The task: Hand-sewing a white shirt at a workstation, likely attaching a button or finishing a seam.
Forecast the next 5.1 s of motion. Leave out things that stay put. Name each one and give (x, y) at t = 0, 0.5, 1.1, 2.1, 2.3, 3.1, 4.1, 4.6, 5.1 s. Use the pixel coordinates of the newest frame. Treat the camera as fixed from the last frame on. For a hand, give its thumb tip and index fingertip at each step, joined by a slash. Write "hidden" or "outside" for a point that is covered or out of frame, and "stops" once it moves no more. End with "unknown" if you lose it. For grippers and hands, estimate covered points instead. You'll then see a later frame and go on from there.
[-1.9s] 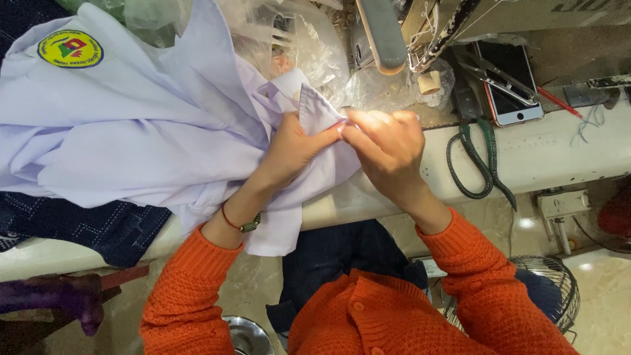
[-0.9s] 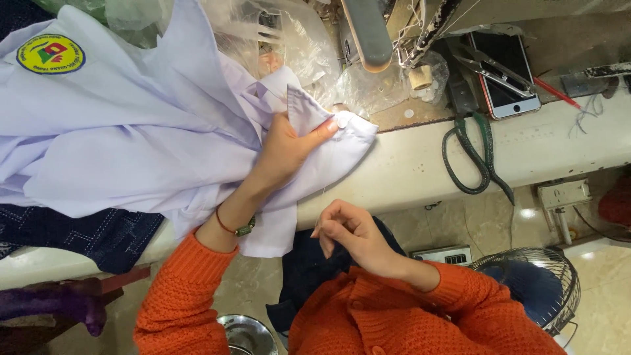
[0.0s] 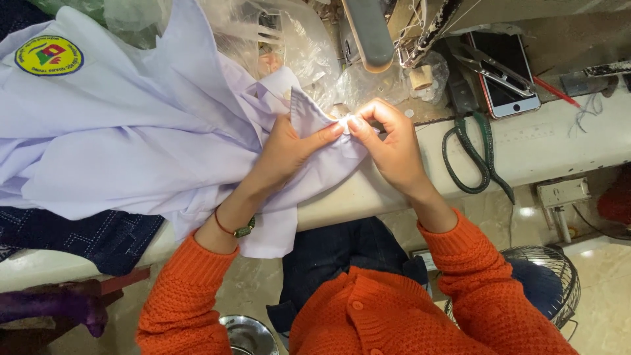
sewing needle with white thread: (348, 119) (349, 123) (346, 120) (371, 139) (344, 133) (530, 173) (337, 110) (348, 121) (344, 122)
left hand: (340, 130)/(332, 119) (326, 124)/(318, 117) (325, 124)/(312, 119) (334, 121)/(318, 112) (334, 124)/(319, 114) (326, 110)/(316, 120) (337, 117)/(321, 100) (340, 121)/(327, 114) (340, 122)/(329, 114)
right hand: (349, 117)/(353, 132) (356, 136)/(354, 125) (349, 124)/(347, 120) (377, 147)/(378, 142) (340, 139)/(351, 134) (505, 160)/(509, 173) (343, 112)/(340, 110) (359, 125)/(349, 120) (353, 130)/(345, 120)

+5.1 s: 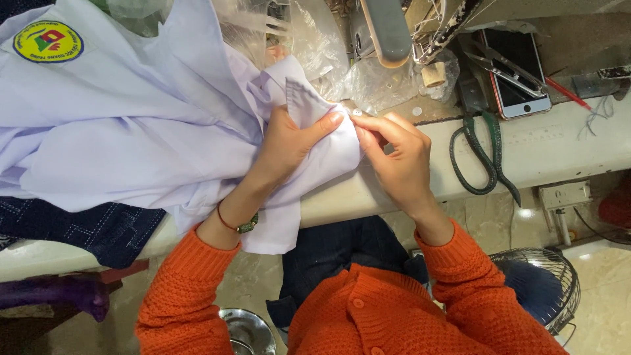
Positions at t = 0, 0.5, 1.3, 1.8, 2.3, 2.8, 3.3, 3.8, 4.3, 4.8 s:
sewing needle with white thread: (351, 119) (351, 119) (351, 119) (351, 119) (353, 121) (356, 123) (552, 130) (362, 142) (356, 130) (356, 130)
left hand: (347, 119)/(335, 110) (347, 118)/(335, 107) (350, 119)/(338, 107) (351, 122)/(338, 111) (350, 129)/(340, 116) (349, 137)/(340, 127) (349, 128)/(300, 142) (339, 128)/(333, 124) (347, 126)/(338, 120) (349, 127)/(344, 119)
right hand: (359, 128)/(352, 117) (358, 128)/(351, 118) (357, 128)/(351, 117) (360, 127)/(352, 117) (362, 129)/(361, 119) (362, 117)/(361, 121) (600, 128)/(589, 125) (364, 146)/(362, 138) (362, 135)/(357, 126) (359, 134)/(354, 128)

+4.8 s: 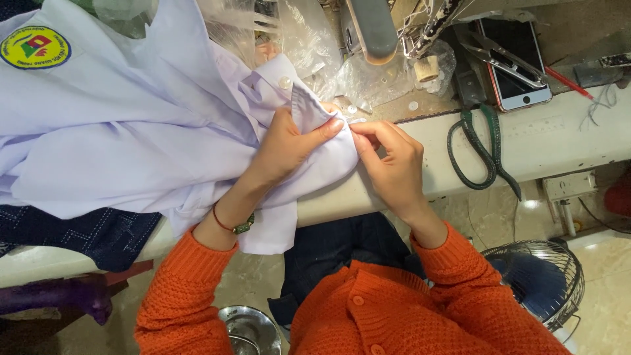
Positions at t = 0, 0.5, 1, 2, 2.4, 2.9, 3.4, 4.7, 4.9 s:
white shirt with yellow badge: (154, 126) (154, 124) (147, 121) (179, 130) (167, 121) stops
sewing needle with white thread: (350, 128) (350, 126) (364, 117) (366, 131) (367, 137) (363, 143) (364, 122) (376, 123) (378, 131)
left hand: (343, 125)/(338, 117) (338, 132)/(333, 126) (344, 130)/(333, 120) (356, 132)/(333, 135) (344, 124)/(337, 114) (345, 117)/(340, 106) (347, 123)/(342, 113) stops
right hand: (353, 132)/(348, 126) (358, 131)/(360, 126) (371, 123)/(373, 109) (414, 115)/(416, 115) (373, 133)/(373, 124) (363, 136)/(367, 110) (366, 118)/(374, 101) (382, 123)/(376, 119) (382, 125)/(375, 128)

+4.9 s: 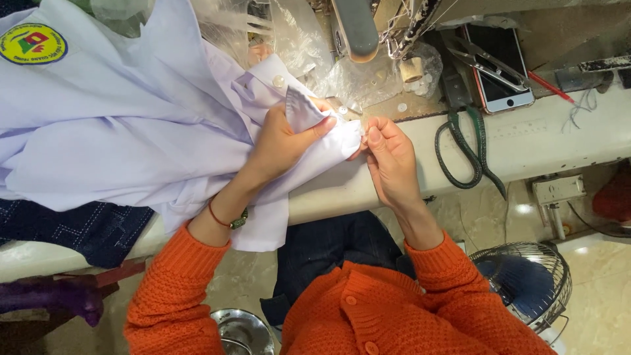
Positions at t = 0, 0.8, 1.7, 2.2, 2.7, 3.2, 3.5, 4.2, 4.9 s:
sewing needle with white thread: (366, 133) (375, 126) (485, 181) (404, 152) (342, 130) (341, 128) (341, 127) (343, 126) (336, 119)
left hand: (333, 120)/(331, 114) (335, 126)/(329, 118) (332, 124)/(330, 117) (326, 118)/(326, 111) (330, 119)/(329, 114) (331, 124)/(328, 116) (332, 126)/(329, 116) (334, 129)/(331, 122) (338, 133)/(331, 125)
right hand: (370, 127)/(363, 130) (396, 117)/(387, 128) (490, 182)/(478, 178) (442, 183)/(452, 190) (345, 134)/(346, 131) (344, 132)/(342, 128) (343, 134)/(342, 129) (347, 132)/(355, 124) (338, 119)/(339, 121)

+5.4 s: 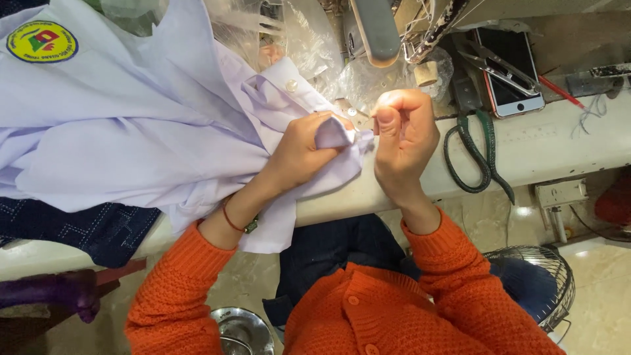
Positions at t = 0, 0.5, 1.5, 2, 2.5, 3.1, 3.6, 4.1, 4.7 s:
white shirt with yellow badge: (160, 120) (161, 121) (162, 122) (163, 121) (165, 122) (173, 124) (174, 123) (166, 123) (169, 129)
sewing needle with white thread: (375, 116) (357, 141) (429, 140) (498, 181) (382, 212) hidden hidden hidden (370, 132)
metal thread snips: (505, 73) (505, 73) (505, 73) (505, 73) (505, 73) (505, 73) (505, 73) (506, 68) (410, 132)
left hand: (349, 144)/(348, 133) (339, 117)/(335, 113) (340, 124)/(338, 116) (338, 122)/(334, 114) (347, 144)/(340, 120) (369, 148)/(368, 143) (376, 134)/(366, 135) (355, 120)/(352, 123) (365, 125)/(361, 129)
right hand: (386, 105)/(384, 113) (360, 147)/(358, 136) (444, 136)/(432, 136) (503, 181)/(495, 177) (421, 256)/(413, 271) (520, 230)/(495, 225) (555, 138)/(508, 131) (499, 70)/(507, 62) (401, 142)/(435, 142)

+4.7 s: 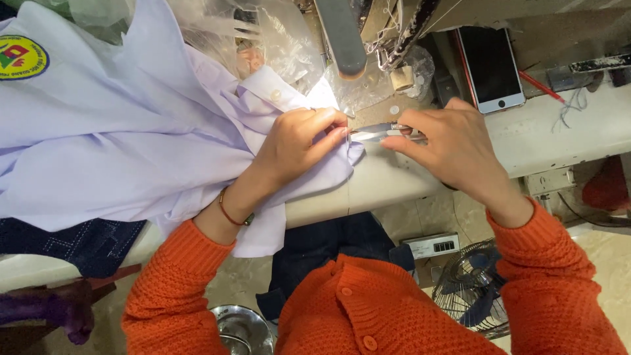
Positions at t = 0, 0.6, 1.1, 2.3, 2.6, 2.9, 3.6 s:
white shirt with yellow badge: (141, 135) (141, 135) (141, 135) (141, 135) (141, 135) (141, 135) (154, 145)
sewing needle with white thread: (349, 134) (345, 119) (344, 119) (384, 169) (447, 151) outside hidden
metal thread snips: (389, 132) (386, 132) (386, 129) (499, 73) stops
left hand: (344, 128)/(341, 132) (341, 120)/(338, 123) (341, 117)/(338, 126) (371, 161)/(369, 166) (346, 166)/(343, 171) (345, 176)/(342, 180) (322, 159)/(303, 133)
right hand: (381, 143)/(415, 141) (377, 143)/(420, 132) (378, 143)/(417, 128) (397, 185)/(398, 183) (450, 150)/(444, 149) outside unknown

